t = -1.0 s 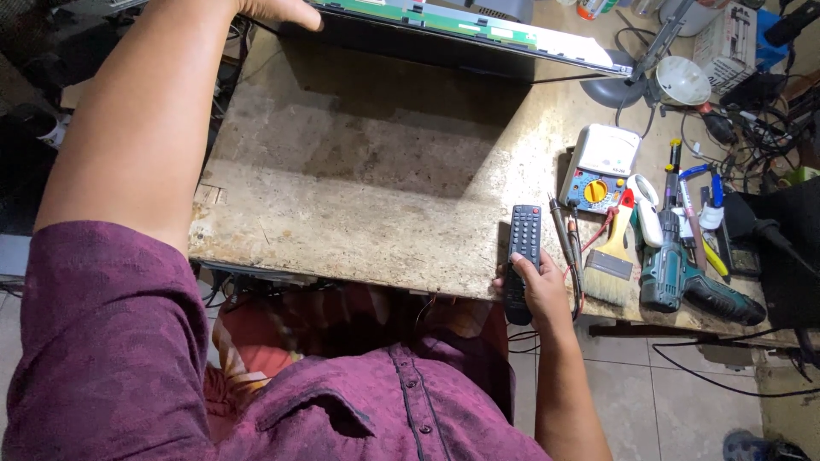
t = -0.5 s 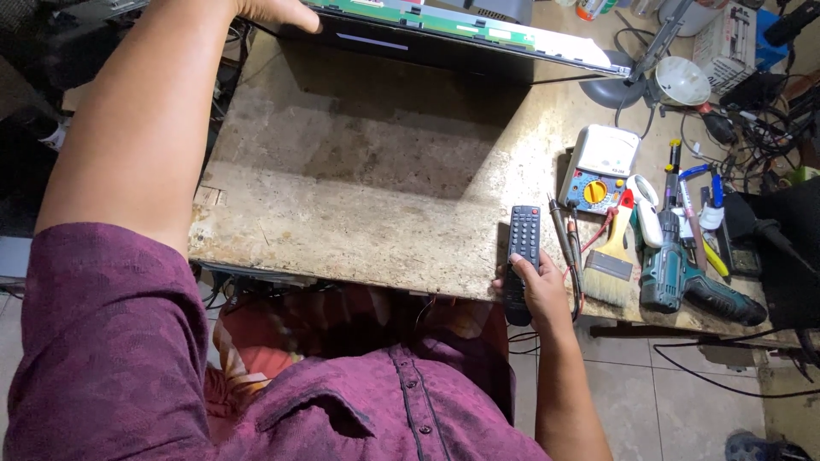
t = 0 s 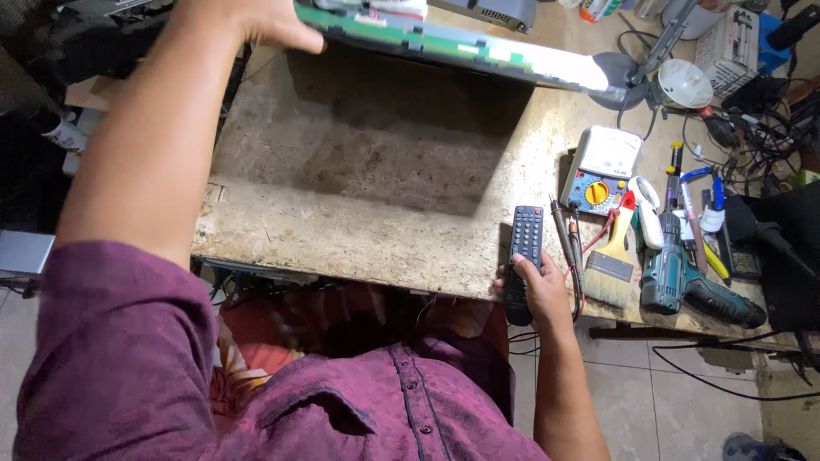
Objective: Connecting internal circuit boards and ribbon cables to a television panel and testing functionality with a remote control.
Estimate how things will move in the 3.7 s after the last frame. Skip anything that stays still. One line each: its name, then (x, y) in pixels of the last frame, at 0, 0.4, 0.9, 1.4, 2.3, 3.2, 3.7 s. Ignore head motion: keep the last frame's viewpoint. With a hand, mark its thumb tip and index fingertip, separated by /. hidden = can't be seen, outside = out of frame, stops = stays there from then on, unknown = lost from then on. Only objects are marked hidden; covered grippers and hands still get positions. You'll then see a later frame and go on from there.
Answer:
television panel with circuit boards: (436, 51) (416, 103) (403, 127) (395, 129) (393, 139) (392, 135) (397, 143)
black remote control: (524, 259) (572, 264) (650, 243) (635, 231) (624, 241) stops
left hand: (320, 46)/(298, 24) (330, 135)/(322, 90) (341, 180)/(326, 139) (323, 190)/(332, 144) (316, 185)/(310, 147) (328, 193)/(283, 137) (162, 222)/(106, 218)
right hand: (516, 256)/(517, 254) (540, 269)/(575, 249) (625, 249)/(669, 235) (615, 239)/(679, 219) (508, 224)/(559, 191) (507, 221)/(551, 199) (506, 219)/(543, 202)

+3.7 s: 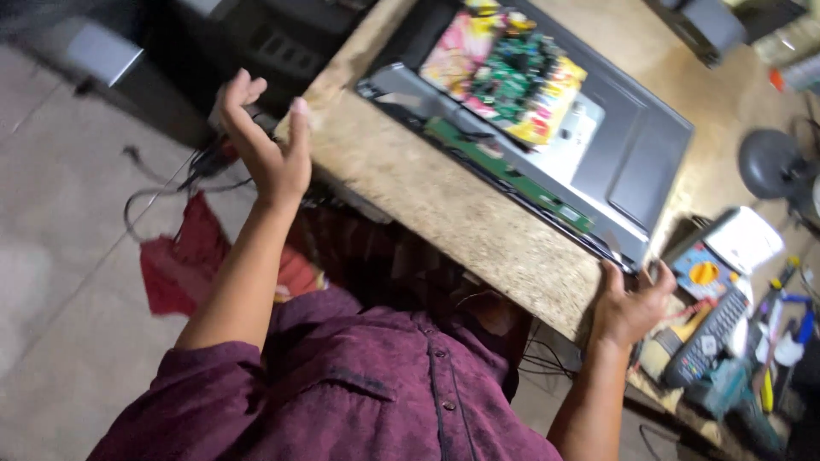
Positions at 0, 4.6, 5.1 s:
left hand: (293, 106)/(244, 76) (374, 121)/(380, 133) (294, 121)/(298, 116)

